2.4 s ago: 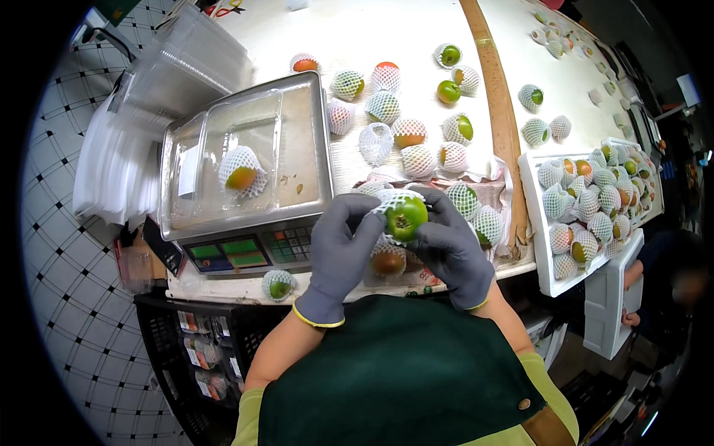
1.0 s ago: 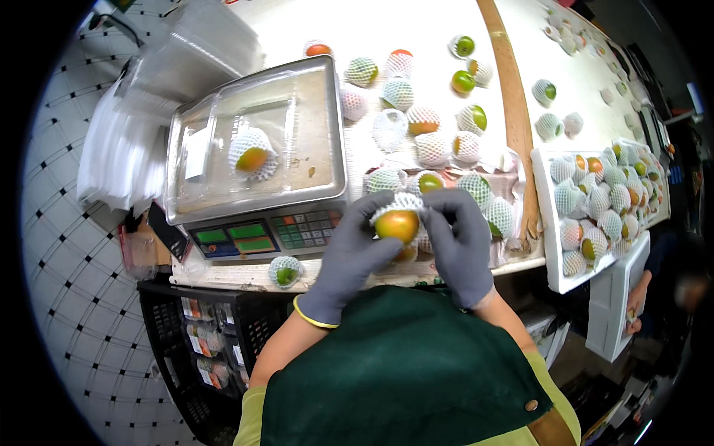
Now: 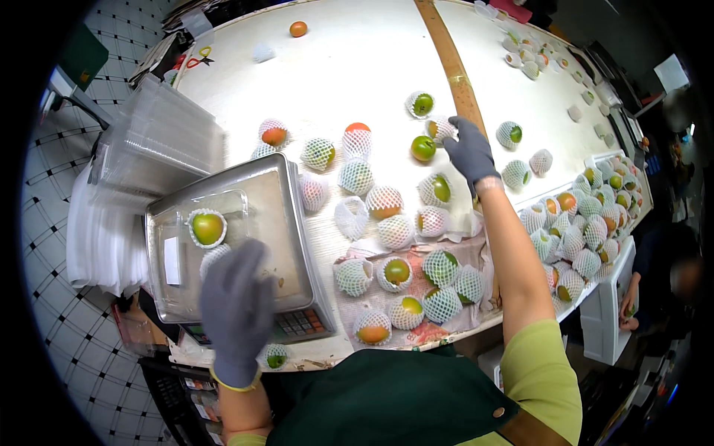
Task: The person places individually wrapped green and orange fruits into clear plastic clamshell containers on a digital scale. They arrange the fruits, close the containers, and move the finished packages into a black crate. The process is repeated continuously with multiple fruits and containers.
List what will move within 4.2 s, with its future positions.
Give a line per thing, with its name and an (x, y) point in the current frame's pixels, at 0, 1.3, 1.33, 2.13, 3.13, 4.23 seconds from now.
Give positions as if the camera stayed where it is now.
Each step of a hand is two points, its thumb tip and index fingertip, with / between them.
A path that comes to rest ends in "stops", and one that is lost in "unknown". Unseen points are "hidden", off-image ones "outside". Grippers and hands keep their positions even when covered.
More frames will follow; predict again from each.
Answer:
large orange-green tomato in foam net: (441, 130) (377, 335) (377, 336) (366, 329) (224, 224) (228, 233)
small orange tomato in foam net: (432, 221) (432, 221) (432, 221) (432, 221) (428, 222) (419, 247)
left hand: (269, 280)/(260, 247) (353, 310)/(353, 301) (360, 316)/(360, 306) (362, 336)/(354, 288) (237, 245)/(234, 216) (390, 318)/(389, 296)
right hand: (444, 138)/(452, 122) (396, 333)/(369, 310) (390, 332)/(371, 305) (392, 310)/(392, 304) (419, 257)/(422, 230) (409, 263)/(420, 229)

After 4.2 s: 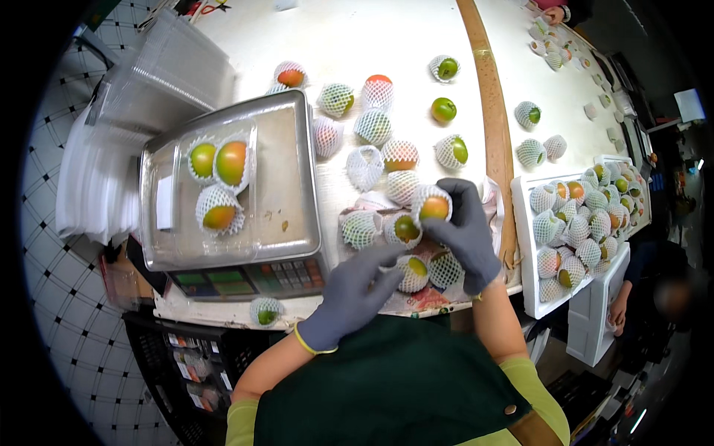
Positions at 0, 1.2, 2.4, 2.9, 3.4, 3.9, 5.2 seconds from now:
small orange tomato in foam net: (432, 207) (370, 274) (192, 194) (201, 209) (202, 209) (201, 201) (201, 201)
red tomato in foam net: (326, 137) (326, 137) (326, 137) (326, 137) (322, 136) (374, 269) (343, 288)
left hand: (398, 276)/(399, 253) (356, 269)/(364, 243) (199, 186)/(187, 162) (212, 210)/(188, 159) (221, 215)/(191, 162) (389, 295)/(357, 239) (313, 280)/(322, 277)
right hand: (423, 221)/(436, 188) (396, 275)/(398, 265) (433, 233)/(435, 217) (428, 211)/(429, 193) (328, 150)/(331, 132) (390, 290)/(376, 229) (371, 270)/(342, 273)

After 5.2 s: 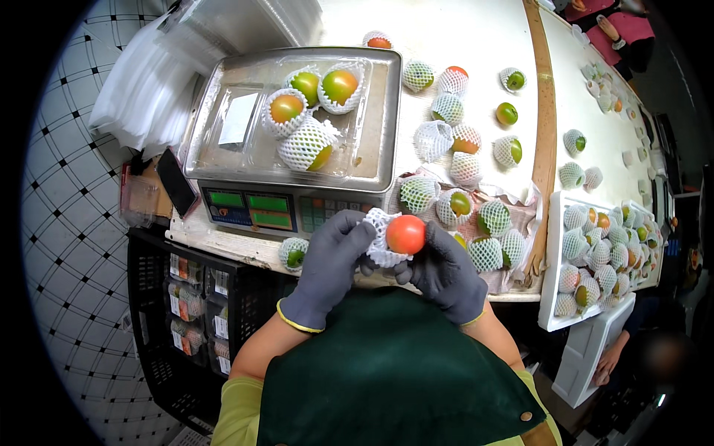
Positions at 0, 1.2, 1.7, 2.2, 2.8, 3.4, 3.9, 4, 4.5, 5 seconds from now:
red tomato in foam net: (397, 236) (410, 221) (455, 200) hidden hidden hidden hidden hidden hidden hidden
green and red tomato in foam net: (455, 206) (455, 206) (455, 206) (455, 206) (455, 206) (450, 199) (389, 236) (386, 232) (403, 245) (400, 241)
left hand: (368, 223)/(375, 225) (392, 251)/(405, 231) (438, 243)/(457, 227) (443, 261)/(457, 243) (403, 259)/(409, 243) (402, 258)/(405, 238) (378, 232)/(385, 208) (370, 225)/(380, 208) (375, 232)/(378, 219) (404, 266)/(393, 215)
right hand: (428, 226)/(395, 226) (416, 230)/(407, 210) (475, 207)/(456, 193) (573, 183)/(569, 178) (480, 231)/(493, 203) (437, 212)/(448, 182) (414, 231)/(412, 228) (417, 229)/(412, 226) (426, 235)/(405, 222) (415, 241)/(409, 224)

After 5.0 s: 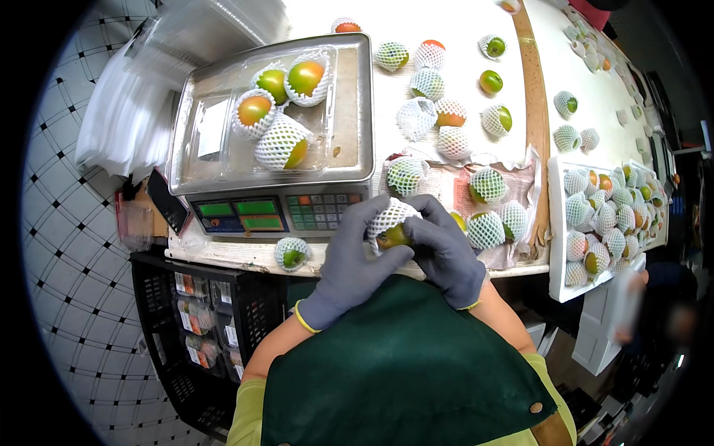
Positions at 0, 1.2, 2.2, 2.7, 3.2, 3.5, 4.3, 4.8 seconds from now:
orange and light green tomato in foam net: (453, 142) (450, 139) (419, 217) (415, 223) (420, 217) (426, 211) (432, 211) (402, 209)
left hand: (401, 252)/(382, 201) (401, 245)/(399, 222) (388, 202)/(384, 193) (407, 229)/(400, 201) (403, 230)/(410, 209) (413, 231)/(408, 221) (426, 236)/(424, 211) (371, 187)/(401, 183)
right hand: (408, 225)/(401, 208) (443, 153)/(460, 132) (444, 220)/(423, 187) (431, 228)/(423, 200) (431, 226)/(425, 200) (437, 217)/(434, 194) (437, 221)/(441, 193) (431, 212)/(435, 209)

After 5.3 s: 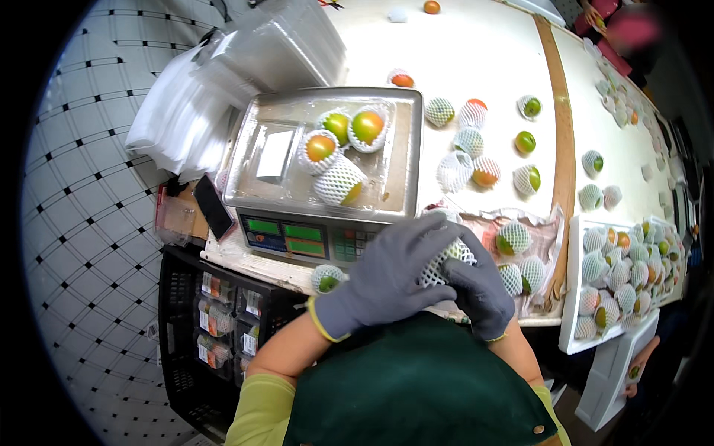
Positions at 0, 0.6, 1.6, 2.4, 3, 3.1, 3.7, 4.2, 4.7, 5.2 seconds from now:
small orange tomato in foam net: (319, 151) (314, 149) (484, 212) (484, 227) stops
orange and light green tomato in foam net: (446, 262) (245, 123) hidden (339, 174) (339, 174) (339, 174) (339, 174) (339, 174) (339, 174) (353, 165)
large orange and green tomato in foam net: (485, 172) (485, 172) (485, 172) (494, 186) (458, 244) (454, 246) (464, 252) (462, 254) (465, 240) (406, 156)
left hand: (431, 272)/(443, 221) (281, 145)/(246, 98) (337, 164)/(336, 123) (454, 276)/(468, 240) (461, 257)/(458, 216) (452, 261)/(454, 218) (436, 247)/(435, 240) (437, 238)/(444, 238) (463, 290)/(471, 275) (351, 180)/(340, 158)
right hand: (449, 261)/(441, 223) (339, 176)/(329, 114) (476, 221)/(486, 193) (516, 187)/(500, 174) (483, 244)/(485, 230) (478, 248)/(483, 234) (482, 246)/(470, 227) (497, 237)/(467, 230) (483, 238)/(467, 218) (391, 172)/(415, 125)

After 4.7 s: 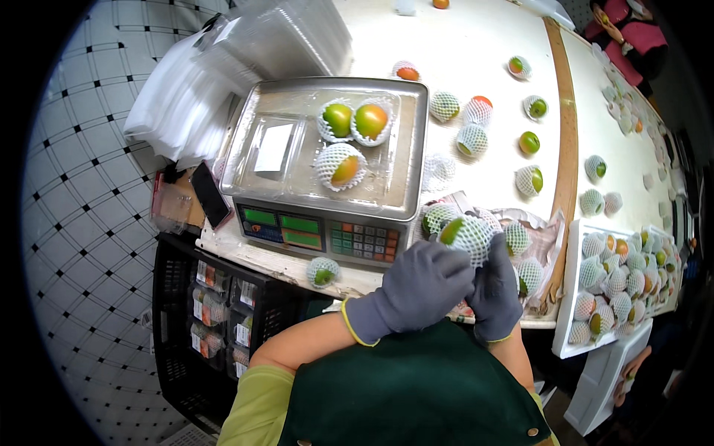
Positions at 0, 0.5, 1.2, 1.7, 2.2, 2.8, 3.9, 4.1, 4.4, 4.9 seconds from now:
clear plastic clamshell container with label: (318, 151) (318, 151) (318, 151) (318, 151) (318, 151) (327, 143) (363, 129) (367, 125) (324, 121) (180, 301)
orange and light green tomato in foam net: (340, 167) (354, 157) (313, 169) (313, 169) (313, 169) (313, 169) hidden hidden hidden hidden
large orange and green tomato in foam net: (465, 239) (410, 151) (353, 162) (353, 162) (353, 162) (353, 162) hidden hidden hidden hidden
left hand: (461, 289)/(470, 275) (352, 173)/(342, 149) (237, 169)/(240, 138) (286, 182)/(288, 151) (230, 169)/(219, 156) (298, 191)/(264, 125) (201, 201)/(205, 184) (299, 194)/(304, 169) (315, 196)/(269, 154) (165, 341)/(166, 318)
right hand: (484, 238)/(468, 216) (395, 166)/(421, 119) (479, 175)/(480, 151) (500, 193)/(500, 180) (486, 195)/(487, 186) (432, 107)/(426, 109) (445, 101)/(441, 107) (417, 100)/(419, 107) (399, 134)/(391, 103) (297, 285)/(278, 263)

